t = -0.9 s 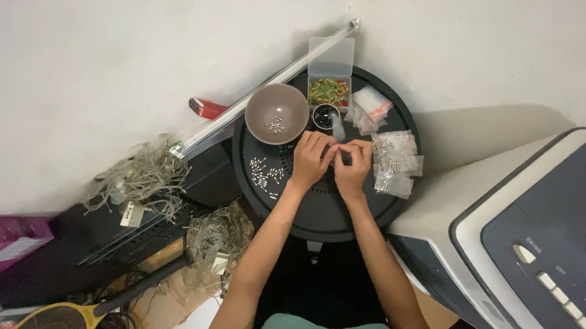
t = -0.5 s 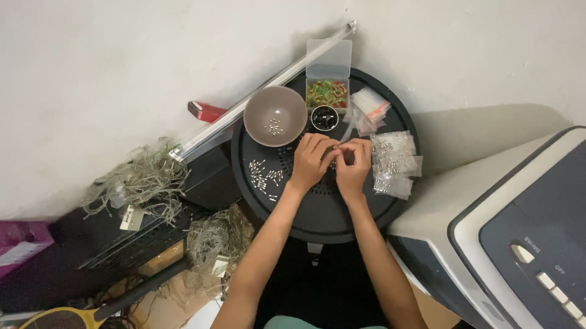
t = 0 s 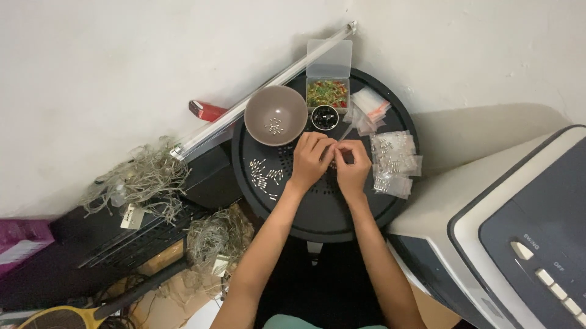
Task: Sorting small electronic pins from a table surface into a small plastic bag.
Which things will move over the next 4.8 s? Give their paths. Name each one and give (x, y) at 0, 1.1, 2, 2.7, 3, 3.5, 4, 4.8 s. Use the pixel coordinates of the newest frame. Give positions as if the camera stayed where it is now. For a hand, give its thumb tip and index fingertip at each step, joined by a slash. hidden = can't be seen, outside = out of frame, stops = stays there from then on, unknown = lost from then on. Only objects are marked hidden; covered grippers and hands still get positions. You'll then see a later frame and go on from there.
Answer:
small clear plastic zip bag: (346, 133) (340, 132) (332, 128) (340, 144) (340, 144) (337, 146) (334, 147) (337, 163)
left hand: (337, 143)/(334, 143) (329, 142)/(326, 147) (334, 143)/(330, 148) (347, 153)/(342, 133) (345, 153)/(342, 134) (345, 155)/(342, 133) (340, 156)/(340, 134) (338, 143)/(339, 135)
right hand: (337, 143)/(337, 146) (343, 143)/(339, 152) (335, 141)/(330, 124) (347, 141)/(332, 150) (342, 142)/(333, 157) (342, 139)/(335, 158) (340, 140)/(331, 152) (359, 135)/(351, 138)

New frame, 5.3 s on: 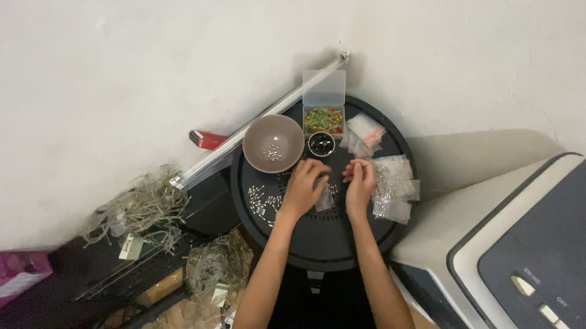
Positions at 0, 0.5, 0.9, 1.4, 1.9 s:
small clear plastic zip bag: (324, 199) (327, 198) (324, 201) (328, 176) (335, 167)
left hand: (327, 175)/(330, 171) (328, 203)/(333, 198) (314, 202)/(326, 197) (330, 184)/(337, 164) (334, 171)/(343, 153)
right hand: (358, 164)/(352, 163) (360, 164)/(353, 163) (358, 164)/(351, 164) (352, 163)/(347, 161) (341, 164)/(341, 161)

